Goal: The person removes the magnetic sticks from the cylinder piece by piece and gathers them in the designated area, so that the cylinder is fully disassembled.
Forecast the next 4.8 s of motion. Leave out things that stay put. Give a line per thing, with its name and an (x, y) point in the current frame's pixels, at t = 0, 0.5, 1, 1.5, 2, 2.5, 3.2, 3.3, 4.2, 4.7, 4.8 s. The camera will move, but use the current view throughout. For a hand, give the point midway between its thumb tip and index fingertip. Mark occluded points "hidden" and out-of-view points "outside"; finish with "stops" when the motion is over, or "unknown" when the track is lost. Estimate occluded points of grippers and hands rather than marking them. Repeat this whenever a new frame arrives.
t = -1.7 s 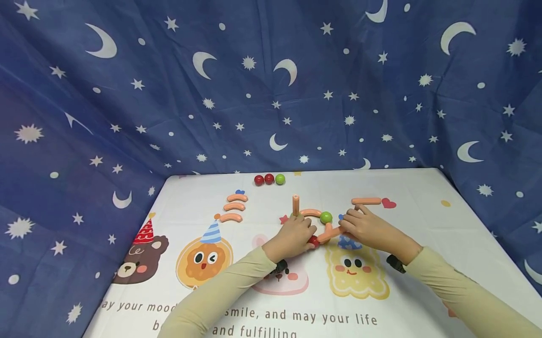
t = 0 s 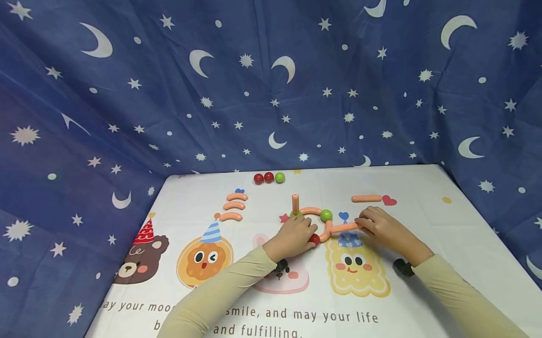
straight peach magnetic stick: (345, 227) (369, 209) stops
straight peach magnetic stick: (296, 203) (296, 203) (296, 203) (296, 203) (296, 203) (296, 203) (296, 203) (296, 203) (295, 204) (305, 202) (308, 204)
right hand: (354, 225) (380, 210) (377, 207) (379, 208) (378, 209) (379, 206) (359, 199) (355, 199) (297, 198) (313, 197) (315, 199)

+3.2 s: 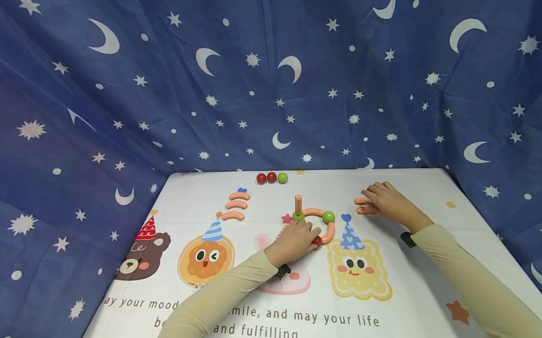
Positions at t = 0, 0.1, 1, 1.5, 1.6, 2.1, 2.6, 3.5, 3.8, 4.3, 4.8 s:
straight peach magnetic stick: (298, 204) (298, 204) (298, 205) (308, 203) (311, 205) (314, 210) (316, 211) (316, 212) (317, 212) (318, 215) (317, 217)
left hand: (316, 240) (316, 240) (315, 241) (316, 241) (316, 240) (308, 230) (299, 213) stops
right hand: (363, 202) (358, 201) (299, 199) (316, 198) (318, 200) (323, 209) (324, 210) (328, 212) (328, 213) (328, 219) (328, 223)

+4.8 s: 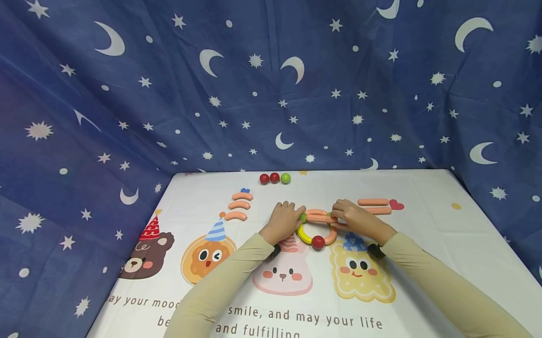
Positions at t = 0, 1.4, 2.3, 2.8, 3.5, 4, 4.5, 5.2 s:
straight peach magnetic stick: (320, 218) (321, 219) (351, 208) (376, 218) (376, 222) stops
left hand: (302, 216) (303, 216) (302, 216) (303, 216) (302, 216) (302, 217) (303, 217) (314, 242)
right hand: (331, 224) (328, 217) (358, 209) (382, 216) (382, 222) (381, 222) (348, 226) (332, 236)

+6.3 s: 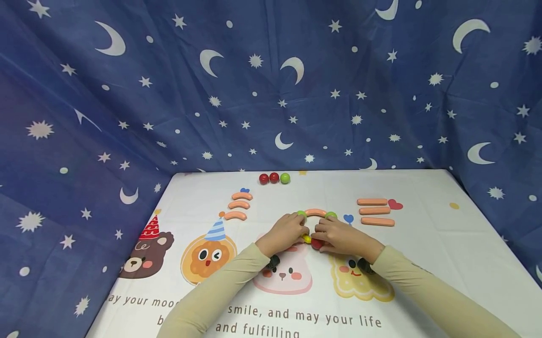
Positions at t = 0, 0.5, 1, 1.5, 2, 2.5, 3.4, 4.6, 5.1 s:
red magnetic ball: (317, 243) (318, 246) (318, 245) (318, 245) (317, 244) (320, 245) (322, 245) (326, 266) (324, 254)
left hand: (305, 239) (306, 237) (314, 245) (317, 246) (315, 243) (309, 241) (302, 234) stops
right hand: (314, 244) (316, 246) (323, 245) (323, 245) (317, 245) (318, 245) (320, 242) (322, 265) (320, 254)

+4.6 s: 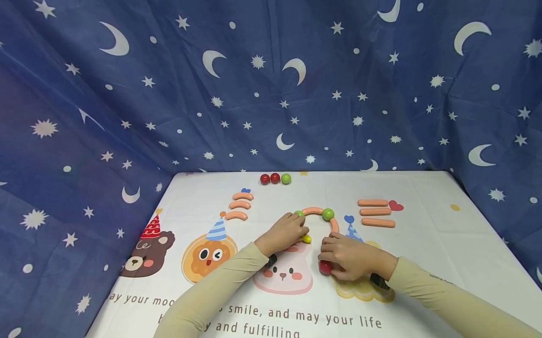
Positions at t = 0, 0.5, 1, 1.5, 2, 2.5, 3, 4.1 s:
red magnetic ball: (326, 267) (324, 255) (329, 248) (326, 237) (324, 241) (324, 242) (328, 244) (328, 227)
right hand: (323, 265) (321, 254) (327, 247) (325, 237) (324, 241) (323, 243) (328, 244) (326, 228)

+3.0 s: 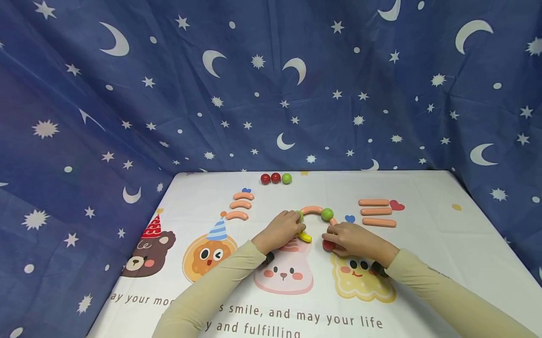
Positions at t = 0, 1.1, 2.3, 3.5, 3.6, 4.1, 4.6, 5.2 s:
red magnetic ball: (329, 244) (329, 227) (312, 174) (299, 177) stops
left hand: (300, 232) (300, 233) (300, 232) (300, 232) (301, 232) (300, 232) (299, 233) (297, 220)
right hand: (328, 244) (327, 228) (312, 177) (299, 178) (300, 177) (314, 192) (333, 220) (329, 221)

